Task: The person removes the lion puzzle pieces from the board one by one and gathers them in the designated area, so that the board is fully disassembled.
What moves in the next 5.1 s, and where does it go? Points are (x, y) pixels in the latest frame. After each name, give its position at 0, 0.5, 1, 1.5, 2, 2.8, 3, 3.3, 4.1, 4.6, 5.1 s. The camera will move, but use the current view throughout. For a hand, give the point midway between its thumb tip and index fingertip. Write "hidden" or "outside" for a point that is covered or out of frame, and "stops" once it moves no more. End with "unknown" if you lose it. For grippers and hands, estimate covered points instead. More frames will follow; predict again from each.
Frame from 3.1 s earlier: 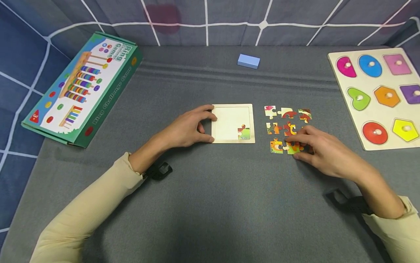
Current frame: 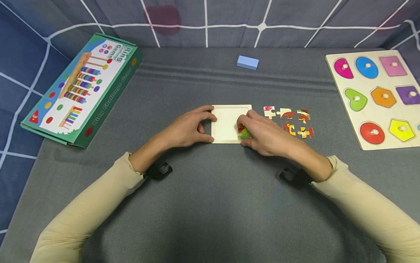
green corner jigsaw piece: (244, 134) (244, 133) (244, 132) (242, 133) (242, 133) (246, 129) (248, 129) (253, 129) (250, 129) (253, 129) (255, 130)
right hand: (239, 137) (239, 137) (238, 136) (237, 135) (238, 133) (244, 132) (244, 135) (248, 135) (244, 133) (250, 132) (252, 132)

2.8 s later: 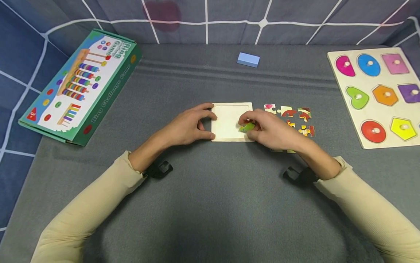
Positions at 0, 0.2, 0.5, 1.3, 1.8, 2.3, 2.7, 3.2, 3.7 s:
green corner jigsaw piece: (247, 127) (249, 127) (253, 128) (250, 127) (254, 128) (256, 128) (264, 131) (287, 138) hidden
right hand: (244, 130) (244, 134) (248, 133) (244, 131) (250, 131) (253, 130) (261, 133) (283, 141) unknown

